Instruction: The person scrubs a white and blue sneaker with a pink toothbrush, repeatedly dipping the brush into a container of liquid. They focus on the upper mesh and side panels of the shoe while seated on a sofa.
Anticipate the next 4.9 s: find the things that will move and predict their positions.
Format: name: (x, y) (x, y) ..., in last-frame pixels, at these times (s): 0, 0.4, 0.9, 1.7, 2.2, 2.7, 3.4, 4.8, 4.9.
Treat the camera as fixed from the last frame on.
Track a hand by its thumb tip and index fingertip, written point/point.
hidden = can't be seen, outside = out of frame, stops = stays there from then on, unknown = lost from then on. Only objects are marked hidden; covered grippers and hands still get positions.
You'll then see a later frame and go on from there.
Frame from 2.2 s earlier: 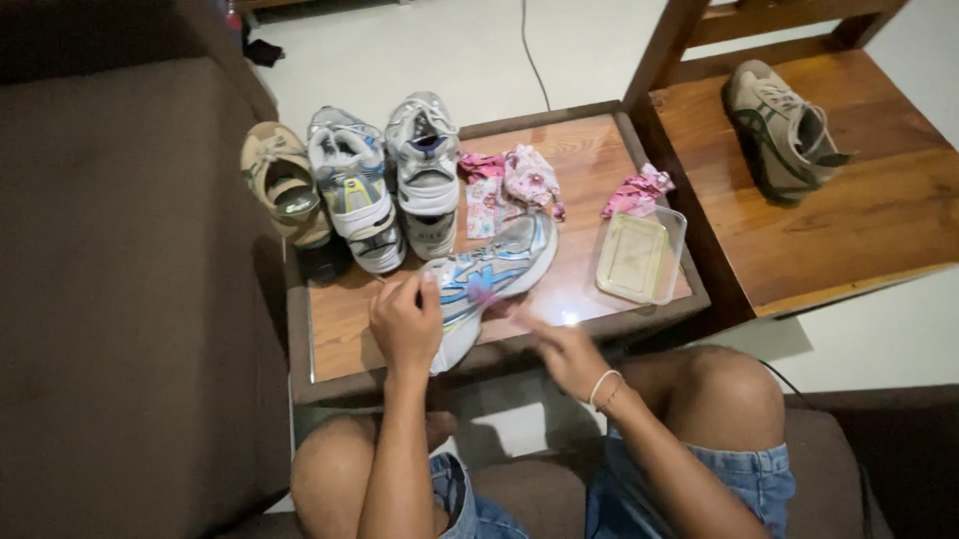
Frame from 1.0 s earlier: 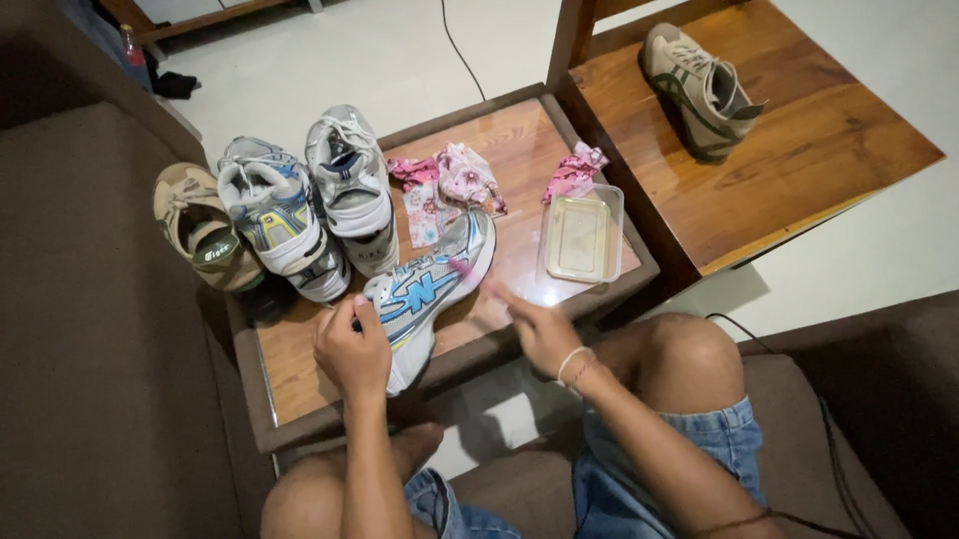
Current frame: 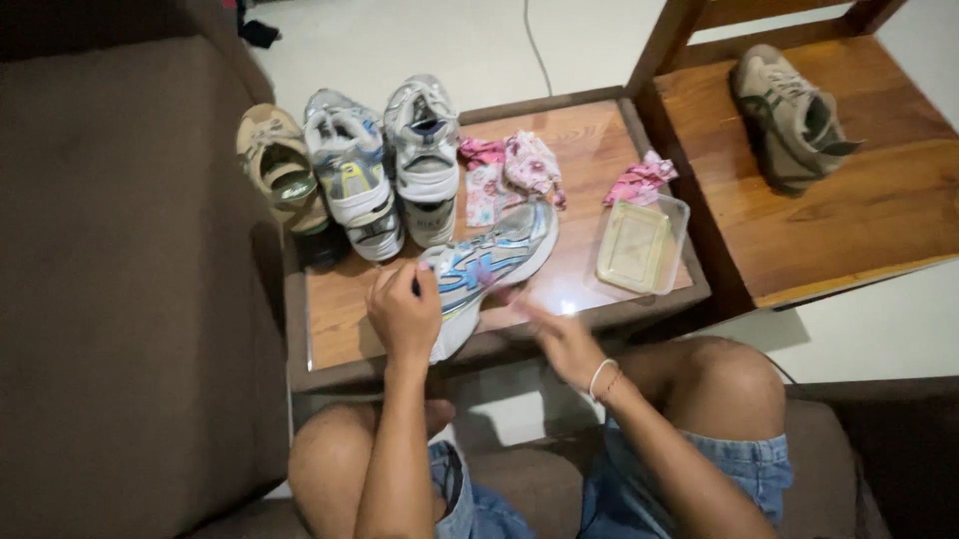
pink toothbrush: (511, 296) (646, 269) (544, 278) (568, 247) (512, 296) (511, 287) (504, 315) (547, 289) (540, 291)
right hand: (532, 325)/(511, 300) (656, 304)/(649, 273) (570, 321)/(554, 287) (588, 285)/(579, 260) (546, 326)/(525, 297) (528, 315)/(510, 292) (536, 344)/(514, 321) (577, 325)/(552, 293) (570, 324)/(546, 291)

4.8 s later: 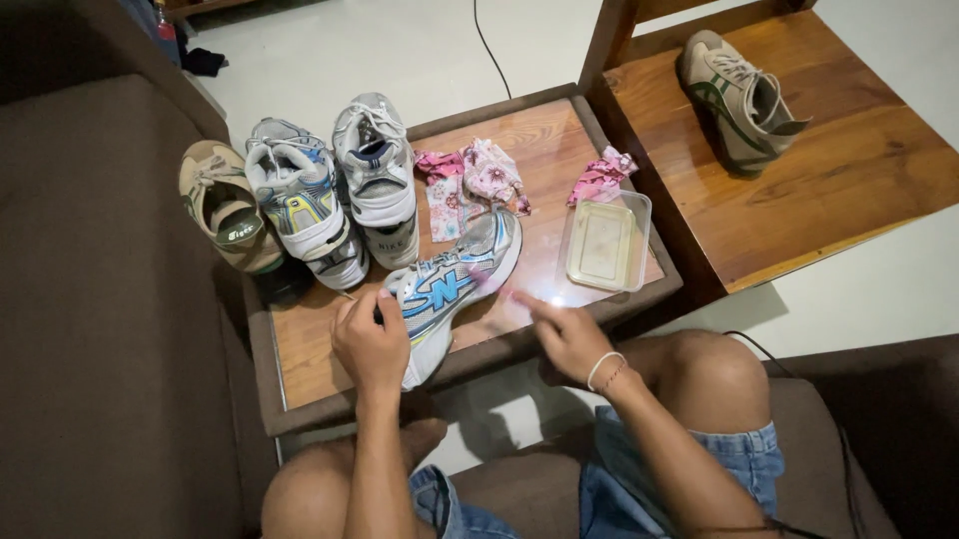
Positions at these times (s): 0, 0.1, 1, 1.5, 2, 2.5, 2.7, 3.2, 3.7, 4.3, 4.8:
pink toothbrush: (509, 292) (503, 295) (459, 324) (482, 301) (492, 293) (494, 275) (480, 303) (477, 305) (549, 290) (616, 253) (505, 271)
right hand: (544, 324)/(516, 296) (536, 324)/(509, 294) (498, 346)/(469, 326) (506, 330)/(492, 312) (520, 315)/(506, 294) (525, 306)/(512, 286) (511, 327)/(497, 312) (507, 327)/(497, 320) (558, 305)/(546, 297) (634, 292)/(620, 258) (536, 311)/(514, 282)

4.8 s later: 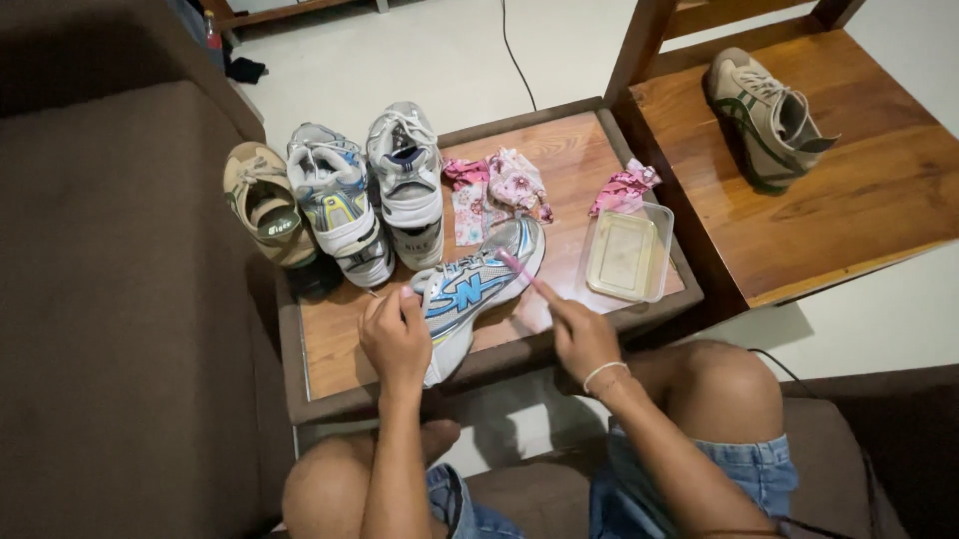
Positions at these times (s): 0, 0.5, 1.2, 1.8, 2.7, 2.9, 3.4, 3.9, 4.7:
pink toothbrush: (529, 279) (498, 312) (488, 313) (496, 306) (504, 303) (536, 278) (546, 276) (493, 322) (491, 312)
right hand: (558, 319)/(538, 290) (518, 344)/(500, 325) (516, 336)/(498, 319) (515, 332)/(499, 313) (539, 335)/(516, 310) (558, 315)/(544, 291) (565, 305)/(550, 281) (522, 346)/(498, 323) (514, 337)/(490, 314)

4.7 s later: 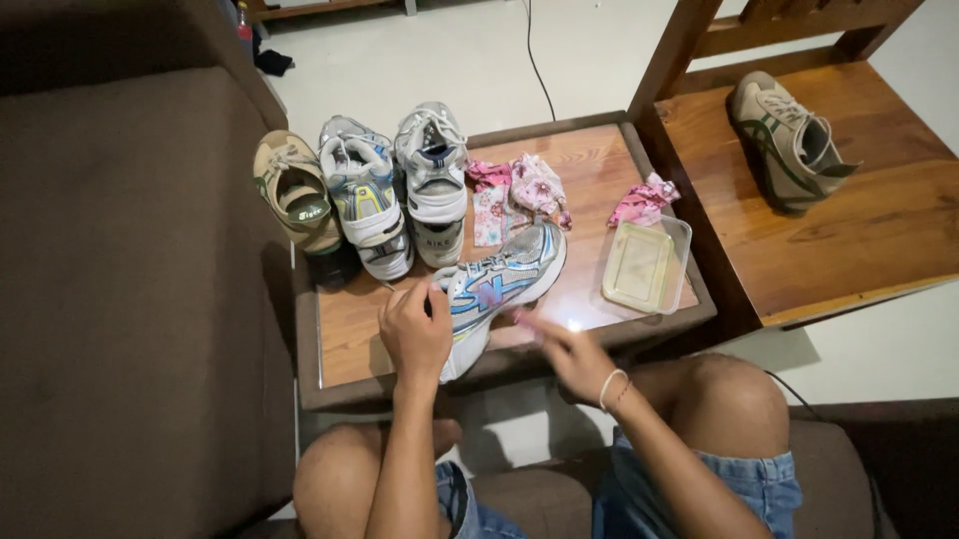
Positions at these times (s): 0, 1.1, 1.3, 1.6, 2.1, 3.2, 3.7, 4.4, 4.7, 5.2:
pink toothbrush: (515, 313) (532, 300) (558, 292) (545, 309) (672, 277) (549, 278) (499, 325) (484, 334) (510, 309) (491, 320)
left hand: (433, 286)/(436, 310) (435, 286)/(438, 311) (433, 282)/(434, 308) (435, 283)/(437, 302) (440, 282)/(440, 299) (431, 287)/(432, 310) (423, 283)/(428, 307) (369, 285)/(411, 302) (361, 288)/(410, 291) (370, 288)/(410, 290)
right hand: (536, 340)/(514, 315) (557, 334)/(539, 309) (571, 319)/(560, 295) (572, 324)/(560, 306) (686, 319)/(674, 282) (572, 317)/(557, 284) (526, 353)/(505, 337) (521, 351)/(494, 333) (535, 339)/(515, 326) (524, 353)/(500, 323)

